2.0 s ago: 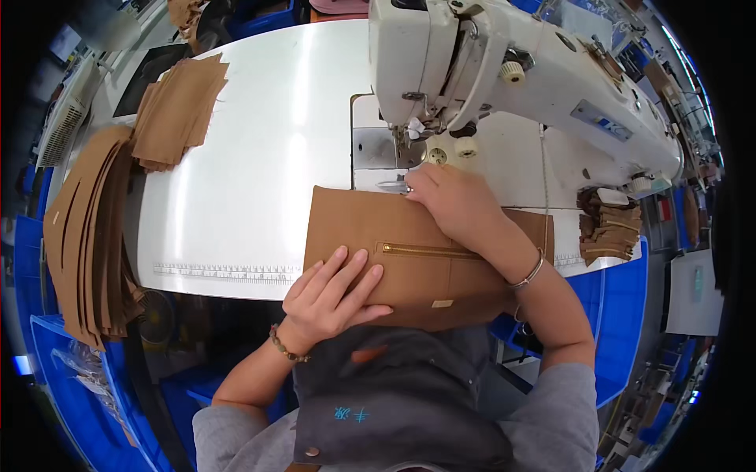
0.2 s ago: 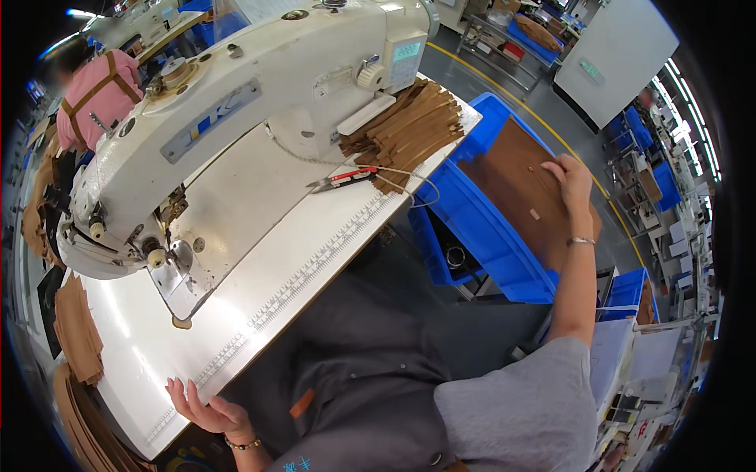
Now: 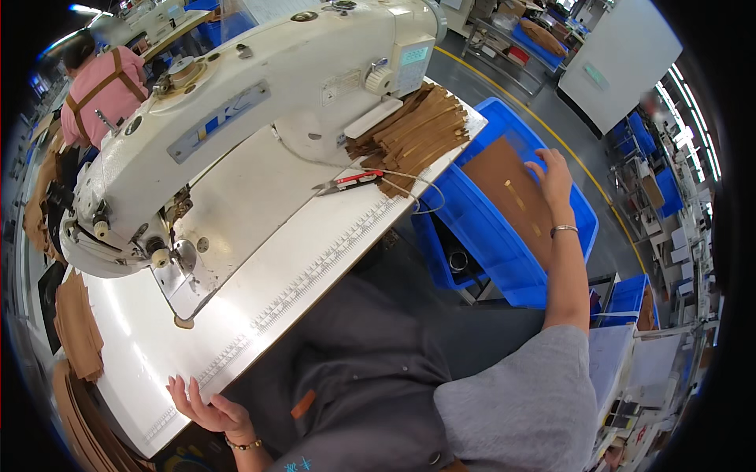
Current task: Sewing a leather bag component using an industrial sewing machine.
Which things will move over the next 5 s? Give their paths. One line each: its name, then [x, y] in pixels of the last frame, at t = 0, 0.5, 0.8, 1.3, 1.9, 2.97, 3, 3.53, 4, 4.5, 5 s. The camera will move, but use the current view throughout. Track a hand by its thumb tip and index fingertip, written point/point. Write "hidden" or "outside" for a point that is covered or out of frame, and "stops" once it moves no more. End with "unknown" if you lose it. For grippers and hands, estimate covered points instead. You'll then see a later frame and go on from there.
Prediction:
brown zipper strip with gold teeth: hidden [431, 137] [434, 123] [306, 273] [240, 313] [238, 329] [238, 330] [238, 329] [237, 323] [256, 298] [251, 297]
small brown rectangular fabric piece: [80, 323] [80, 323] [80, 323] [80, 323] [80, 323] [80, 323] [80, 323] [80, 318] [129, 320] [217, 331] [216, 324]
left hand: [207, 395]/[187, 378] [213, 393]/[193, 377] [218, 385]/[201, 370] [189, 290]/[168, 276] [166, 273]/[164, 264] [164, 267]/[158, 245] [156, 267]/[149, 250] [92, 339]/[92, 338] [124, 344]/[123, 324] [231, 359]/[210, 352] [219, 347]/[206, 343]
right hand: [529, 158]/[536, 156] [461, 144]/[446, 134] [467, 104]/[460, 92] [298, 246]/[276, 245] [229, 281]/[214, 276] [232, 300]/[212, 300] [230, 300]/[211, 300] [233, 301]/[217, 299] [229, 298]/[206, 300] [249, 285]/[221, 287] [228, 281]/[209, 275]

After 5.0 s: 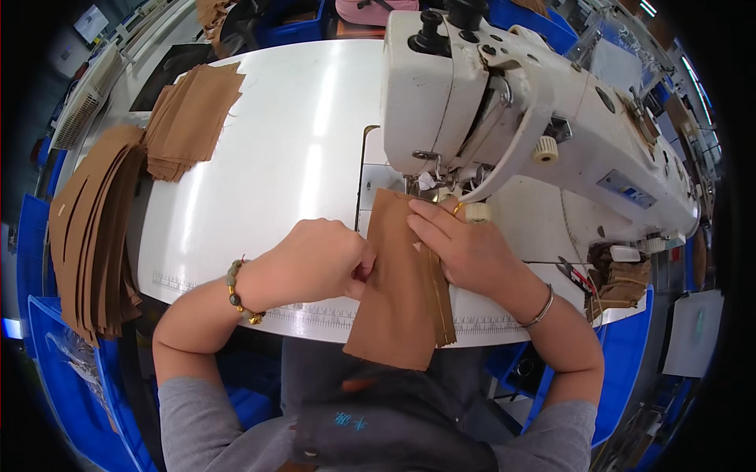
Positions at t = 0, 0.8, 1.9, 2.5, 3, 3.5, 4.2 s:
brown zipper strip with gold teeth: [436, 281] [445, 273] [449, 270] [450, 268] [441, 315] [441, 323] [423, 271]
small brown rectangular fabric piece: [396, 281] [409, 289] [421, 281] [428, 276] stops
left hand: [358, 290]/[348, 274] [373, 262]/[397, 224] [390, 257]/[411, 208] [376, 299]/[396, 268] [377, 373]/[390, 342] [402, 280]/[408, 219] [405, 311]/[401, 229]
right hand: [426, 246]/[416, 223] [437, 238]/[419, 217] [440, 230]/[430, 217] [443, 229]/[417, 218] [421, 359]/[404, 332] [422, 377]/[418, 355] [424, 261]/[413, 243]

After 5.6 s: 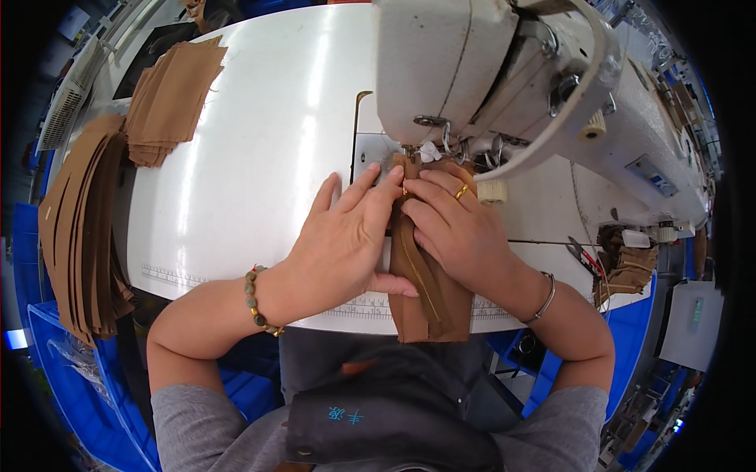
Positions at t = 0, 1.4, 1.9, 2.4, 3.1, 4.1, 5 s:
brown zipper strip with gold teeth: [411, 250] [413, 249] [419, 250] [422, 247] [422, 245] [422, 246] [420, 238]
small brown rectangular fabric piece: [433, 260] [434, 255] [439, 256] [441, 254] [441, 251] [440, 252] [445, 242]
left hand: [405, 295]/[395, 183] [404, 285]/[398, 193] [411, 287]/[406, 196] [414, 283]/[408, 190] [413, 278]/[407, 187] [413, 277]/[403, 193] [391, 304]/[419, 272]
right hand: [415, 231]/[414, 206] [424, 259]/[413, 206] [436, 261]/[419, 207] [441, 257]/[422, 204] [433, 250]/[423, 201] [433, 250]/[421, 199] [413, 332]/[430, 318]

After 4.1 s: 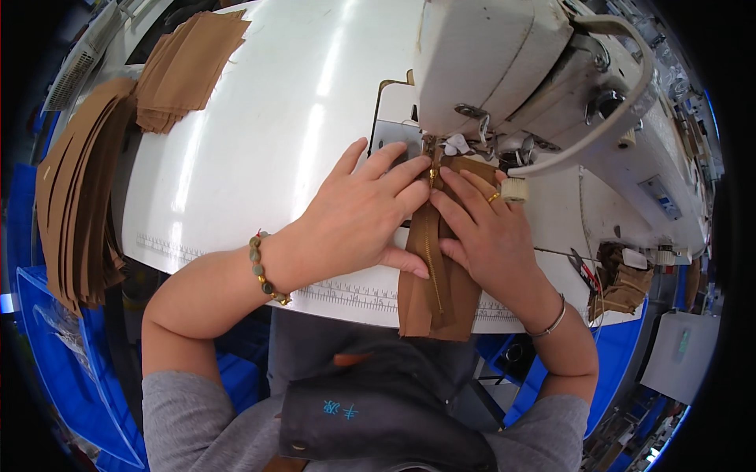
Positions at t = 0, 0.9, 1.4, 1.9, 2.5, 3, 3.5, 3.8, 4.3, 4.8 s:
small brown rectangular fabric piece: [446, 249] [454, 239] [455, 237] [456, 237] [450, 243] [447, 248] [446, 240] [447, 239] [443, 243] [447, 298]
large brown leather panel with slot: [65, 181] [65, 181] [65, 181] [65, 181] [65, 181] [65, 181] [61, 183] [65, 181] [64, 161] [337, 313]
left hand: [417, 271]/[416, 186] [393, 296]/[425, 266] [395, 297]/[419, 270] [398, 305]/[424, 278] [403, 328]/[418, 281] [397, 332]/[413, 290] [88, 176]/[75, 165] [69, 193]/[65, 187] [85, 163]/[84, 100] [378, 353]/[423, 277]
right hand: [439, 247]/[433, 194] [411, 327]/[431, 314] [418, 328]/[410, 324] [414, 326]/[415, 327] [433, 290]/[446, 272] [415, 269]/[421, 191] [419, 278]/[428, 189] [420, 276]/[430, 188] [415, 277]/[429, 188] [418, 263]/[427, 191]

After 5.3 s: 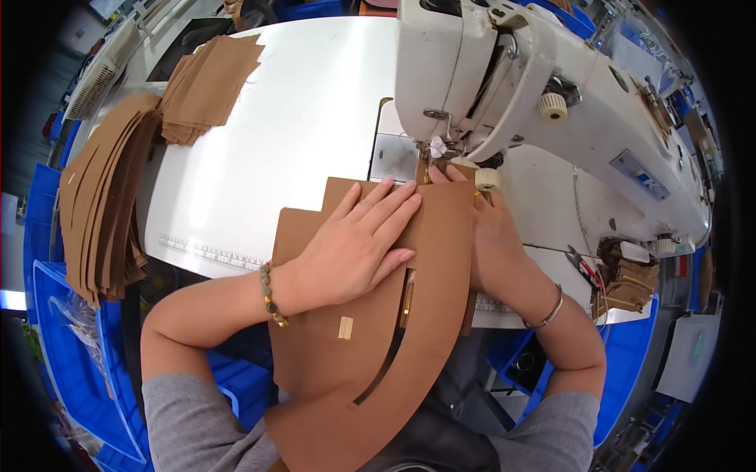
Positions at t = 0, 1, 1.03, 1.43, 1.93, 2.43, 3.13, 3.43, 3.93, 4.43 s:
brown zipper strip with gold teeth: [411, 276] [412, 288] [413, 288] [412, 278] [414, 278] [419, 253] [420, 242] stops
large brown leather panel with slot: [372, 309] [389, 295] [385, 290] [379, 290] [379, 283] [382, 262] [385, 241] stops
left hand: [402, 253]/[412, 194] [399, 187]/[413, 176] [403, 181]/[416, 167] [394, 231]/[415, 189] [403, 224]/[421, 184] [405, 193]/[416, 161] [399, 205]/[412, 168] [401, 198]/[416, 165] [397, 208]/[418, 179] [395, 205]/[418, 180]
right hand: [430, 246]/[425, 192] [423, 247]/[419, 192] [420, 252]/[417, 193] [411, 261]/[423, 189] [421, 265]/[431, 203] [440, 252]/[434, 206] [435, 252]/[424, 203] [436, 248]/[425, 198] [433, 251]/[424, 197] [433, 253]/[425, 204]

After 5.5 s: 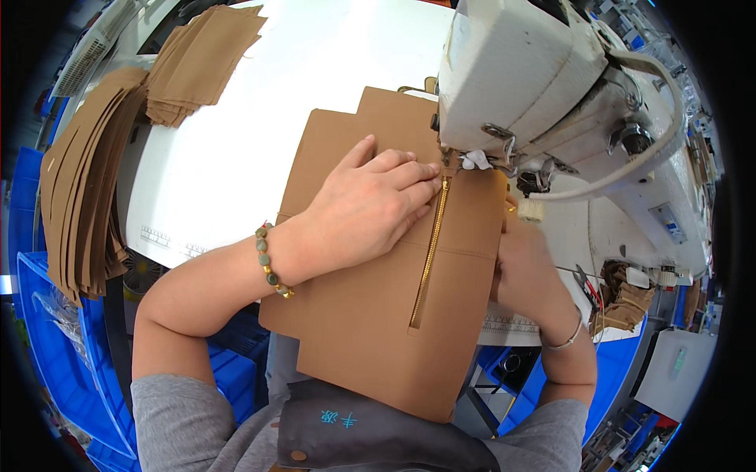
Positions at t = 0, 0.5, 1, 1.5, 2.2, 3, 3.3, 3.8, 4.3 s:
small brown rectangular fabric piece: hidden [477, 318] [481, 316] [484, 314] [483, 313] [491, 278] [490, 281] [485, 302] [483, 313]
left hand: [416, 209]/[433, 182] [421, 230]/[432, 184] [425, 232]/[432, 185] [426, 228]/[437, 180] [424, 228]/[436, 180] [426, 227]/[436, 179] [422, 232]/[435, 190] [420, 235]/[437, 199] [423, 257]/[435, 193]
right hand: [463, 264]/[452, 226] [444, 239]/[452, 197] [441, 245]/[450, 196] [442, 242]/[448, 190] [441, 241]/[448, 192] [539, 165]/[533, 159] [485, 201]/[483, 177] [444, 221]/[446, 183] [440, 245]/[446, 192]

